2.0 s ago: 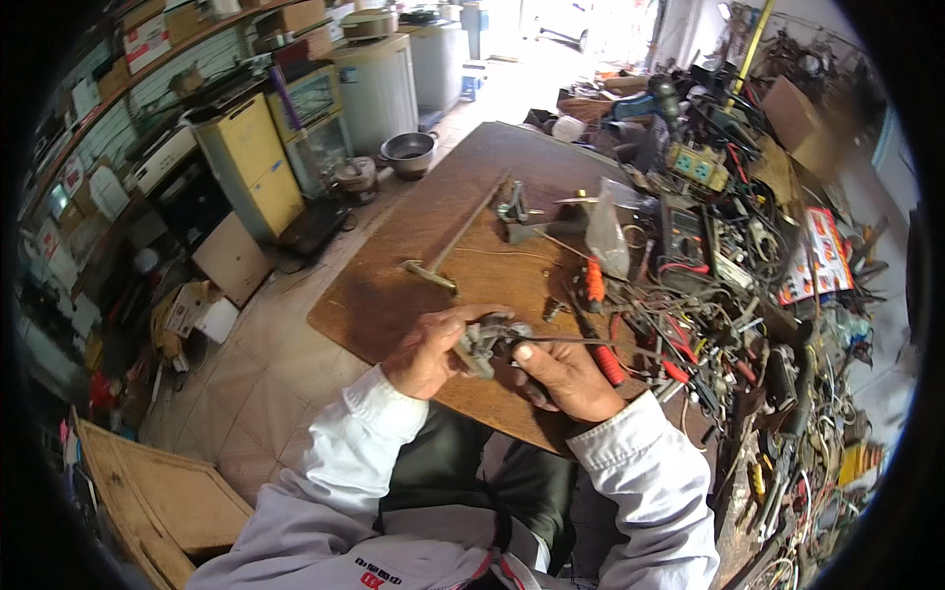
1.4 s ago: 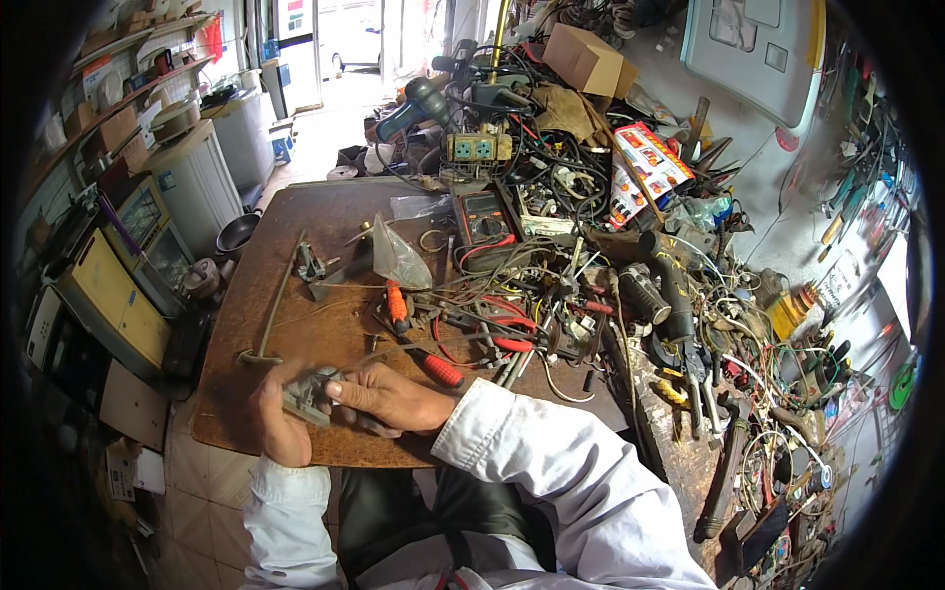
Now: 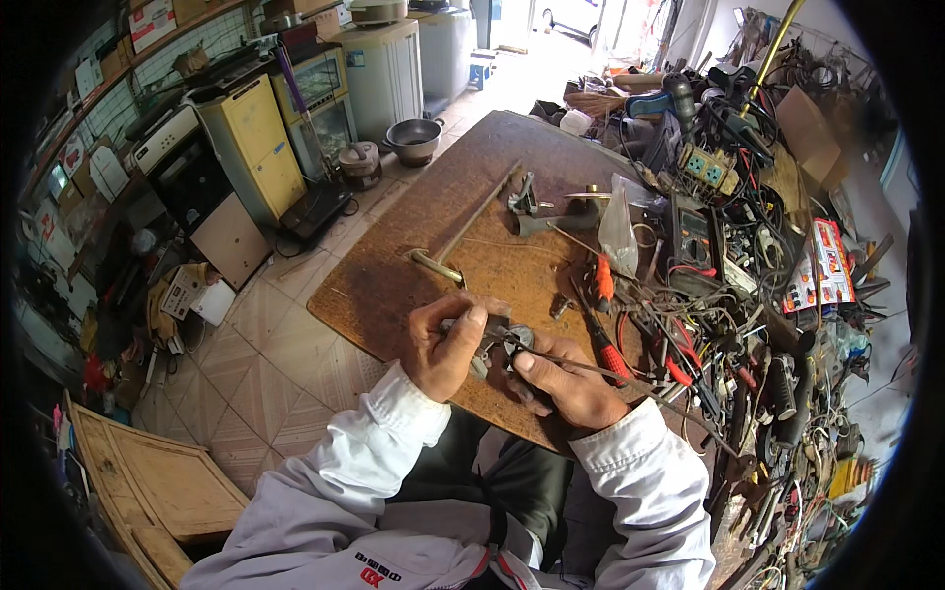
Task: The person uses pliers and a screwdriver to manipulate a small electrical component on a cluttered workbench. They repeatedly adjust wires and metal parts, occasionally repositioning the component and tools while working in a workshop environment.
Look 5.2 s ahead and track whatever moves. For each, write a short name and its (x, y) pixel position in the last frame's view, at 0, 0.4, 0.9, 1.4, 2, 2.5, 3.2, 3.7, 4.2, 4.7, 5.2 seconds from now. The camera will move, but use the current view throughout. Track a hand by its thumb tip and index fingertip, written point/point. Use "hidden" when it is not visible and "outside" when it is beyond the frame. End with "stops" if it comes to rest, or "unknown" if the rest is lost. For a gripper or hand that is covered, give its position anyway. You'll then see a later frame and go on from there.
left hand: (479, 310)/(497, 314) (484, 307)/(505, 318) (485, 308)/(505, 317) (464, 296)/(480, 304) (466, 299)/(480, 301) (494, 304)/(509, 312) (488, 308)/(504, 314) (495, 308)/(508, 311) (482, 307)/(501, 309) stops
right hand: (523, 356)/(498, 364) (520, 362)/(513, 371) (526, 362)/(528, 374) (512, 348)/(497, 365) (515, 348)/(509, 365) (534, 347)/(513, 353) (528, 353)/(510, 366) (531, 350)/(513, 360) (536, 357)/(523, 367) stops

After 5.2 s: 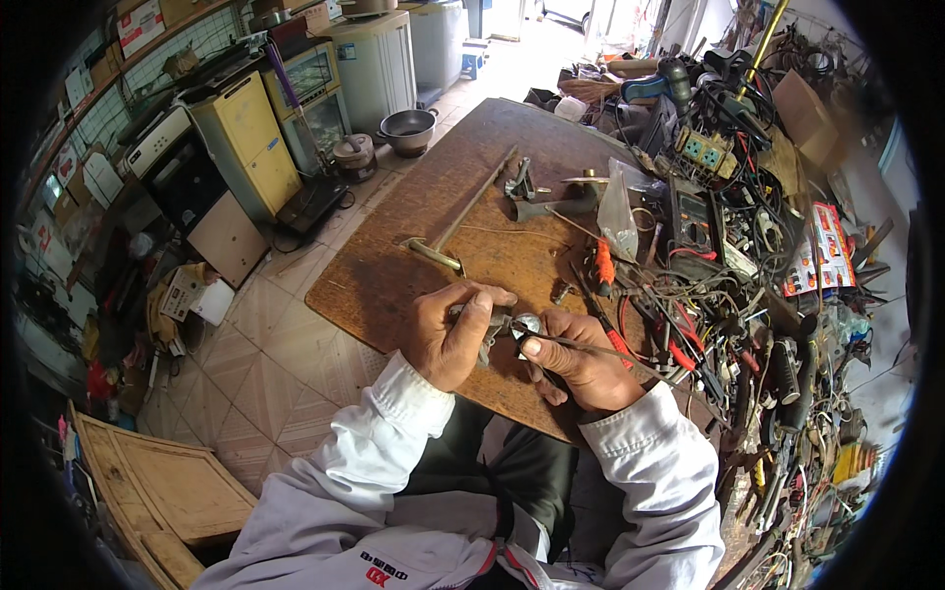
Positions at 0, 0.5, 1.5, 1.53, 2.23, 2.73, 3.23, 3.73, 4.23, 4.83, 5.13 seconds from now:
metal gas valve with long thin tube: (493, 329) (494, 329) (490, 344) (491, 344) (485, 384) (482, 341) (508, 271) stops
adjustable wrench: (542, 358) (537, 361) (532, 370) (533, 371) (524, 378) (577, 320) (572, 299) (571, 317) stops
left hand: (487, 293)/(504, 302) (487, 296)/(500, 303) (487, 301)/(505, 317) (488, 303)/(505, 318) (518, 374)/(527, 379) (528, 334)/(518, 360) (507, 227)/(518, 260) (523, 246)/(509, 260) (509, 245)/(509, 256) stops
right hand: (527, 344)/(523, 351) (525, 340)/(521, 370) (517, 356)/(527, 388) (517, 357)/(527, 388) (533, 403)/(561, 366) (574, 354)/(606, 319) (562, 312)/(573, 288) (612, 266)/(581, 276) (606, 284)/(569, 290) (613, 280)/(580, 291) (611, 283)/(583, 292)

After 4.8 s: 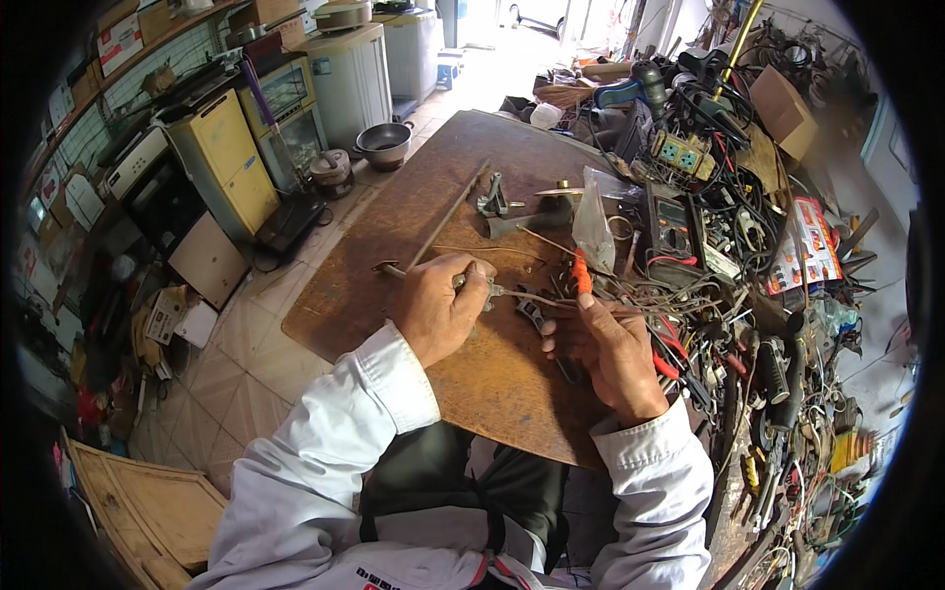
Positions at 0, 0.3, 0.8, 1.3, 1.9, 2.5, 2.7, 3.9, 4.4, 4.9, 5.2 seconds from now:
metal gas valve with long thin tube: (486, 289) (487, 289) (485, 297) (471, 301) (483, 295) (495, 293) (497, 294) (493, 320) (481, 362) (481, 349) (483, 299)
adjustable wrench: (546, 333) (546, 333) (546, 333) (538, 329) (542, 356) (528, 360) (525, 361) (537, 356) (544, 376) (567, 360) (556, 345)
left hand: (481, 266)/(484, 268) (481, 268)/(481, 268) (484, 266)/(482, 282) (467, 249)/(487, 280) (475, 263)/(497, 271) (500, 282)/(509, 267) (502, 287)/(512, 267) (496, 294)/(520, 301) (513, 332)/(517, 373) (505, 314)/(521, 354) (483, 257)/(507, 275)
right hand: (588, 294)/(556, 307) (586, 298)/(559, 307) (549, 327)/(556, 311) (543, 338)/(559, 324) (536, 325)/(522, 349) (534, 325)/(513, 343) (532, 325)/(511, 344) (539, 336)/(520, 352) (544, 374)/(564, 393) (560, 351)/(570, 376) (556, 314)/(544, 341)

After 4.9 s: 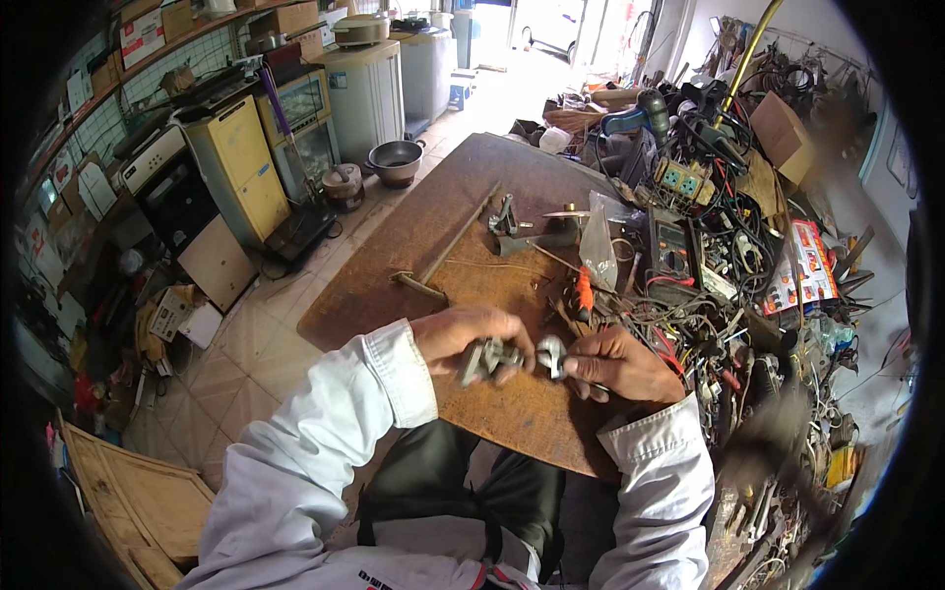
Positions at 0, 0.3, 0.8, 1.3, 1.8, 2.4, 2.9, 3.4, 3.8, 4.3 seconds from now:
metal gas valve with long thin tube: (490, 357) (493, 311) (503, 311) (506, 324) (499, 337) (506, 354) (504, 300) (511, 302) (496, 355) (499, 298)
adjustable wrench: (570, 369) (561, 355) (544, 363) (546, 363) (545, 361) (567, 353) (543, 356) (538, 362) (561, 368) (585, 338)
left hand: (514, 325)/(527, 363) (495, 272)/(516, 290) (504, 286)/(522, 294) (509, 300)/(528, 309) (511, 303)/(530, 319) (535, 320)/(541, 356) (497, 271)/(513, 281) (518, 300)/(521, 275) (517, 312)/(527, 354) (491, 260)/(512, 286)
right hand: (564, 362)/(572, 386) (561, 327)/(549, 353) (548, 330)/(528, 353) (548, 332)/(532, 359) (547, 336)/(533, 367) (559, 352)/(578, 364) (548, 325)/(535, 351) (547, 326)/(525, 345) (557, 355)/(549, 366) (585, 320)/(583, 335)

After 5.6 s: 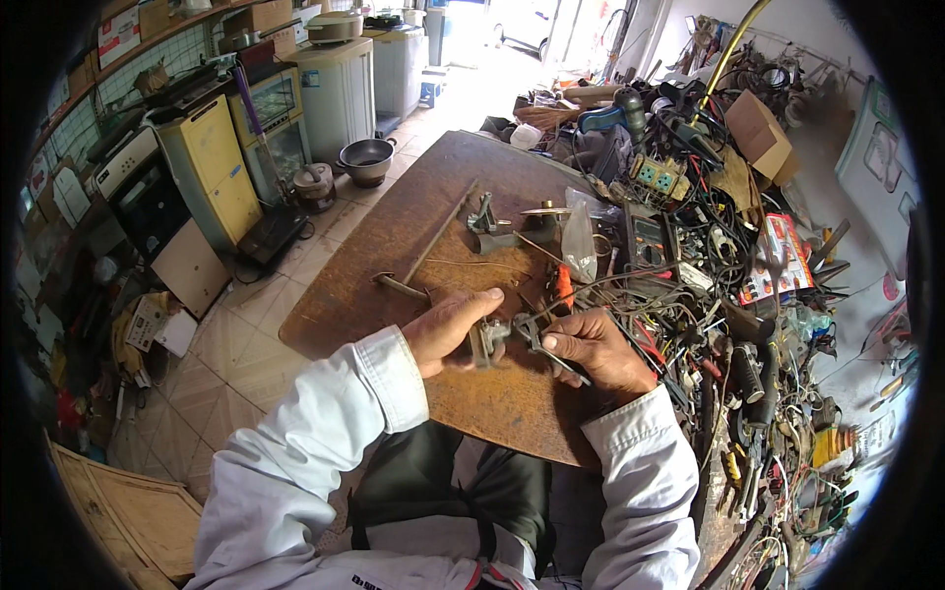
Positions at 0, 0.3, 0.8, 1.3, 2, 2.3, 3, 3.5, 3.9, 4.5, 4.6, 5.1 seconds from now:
metal gas valve with long thin tube: (490, 338) (492, 364) (497, 306) (496, 323) (500, 347) (498, 344) (497, 314) (499, 316) (489, 334) (524, 362) (521, 361) (504, 323)
adjustable wrench: (551, 353) (560, 366) (548, 344) (545, 348) (558, 351) (565, 344) (551, 335) (548, 336) (542, 326) (534, 318) (536, 317) (566, 306)
left hand: (495, 289)/(514, 331) (517, 301)/(529, 382) (486, 275)/(507, 286) (497, 292)/(512, 303) (505, 294)/(526, 343) (498, 289)/(523, 335) (522, 338)/(498, 290) (526, 338)/(499, 298) (478, 267)/(524, 348) (518, 294)/(567, 378) (510, 294)/(559, 383) (481, 250)/(540, 321)
right hand: (545, 336)/(548, 359) (554, 351)/(545, 358) (550, 319)/(543, 339) (543, 328)/(538, 346) (559, 339)/(551, 347) (561, 348)/(561, 346) (552, 340)/(557, 323) (548, 343)/(550, 325) (545, 336)/(543, 307) (530, 332)/(522, 286) (525, 336)/(526, 288) (547, 309)/(547, 289)

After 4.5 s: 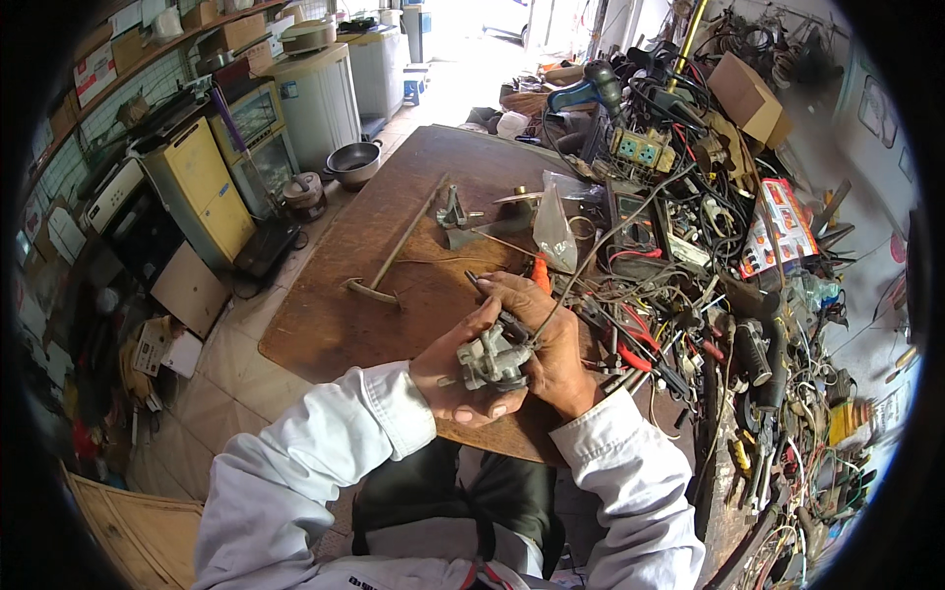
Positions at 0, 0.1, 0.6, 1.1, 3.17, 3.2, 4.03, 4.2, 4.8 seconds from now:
metal gas valve with long thin tube: (492, 361) (488, 361) (467, 321) (445, 286) (466, 338) (465, 339) (466, 318) (472, 327) (476, 335)
adjustable wrench: (503, 313) (506, 312) (540, 297) (514, 309) (518, 322) (517, 324) (524, 314) (515, 312) hidden
left hand: (484, 289)/(538, 377) (473, 290)/(530, 383) (435, 247)/(508, 316) (464, 284)/(450, 258) (447, 270)/(499, 335) (448, 270)/(501, 340) (458, 284)/(484, 313) (483, 306)/(486, 319) (498, 352)/(490, 316)
right hand: (501, 328)/(486, 280) (496, 332)/(492, 281) (519, 301)/(517, 281) (523, 329)/(530, 313) (535, 328)/(523, 299) (534, 329)/(521, 299) (529, 322)/(536, 296) (525, 307)/(524, 307) (500, 327)/(500, 325)

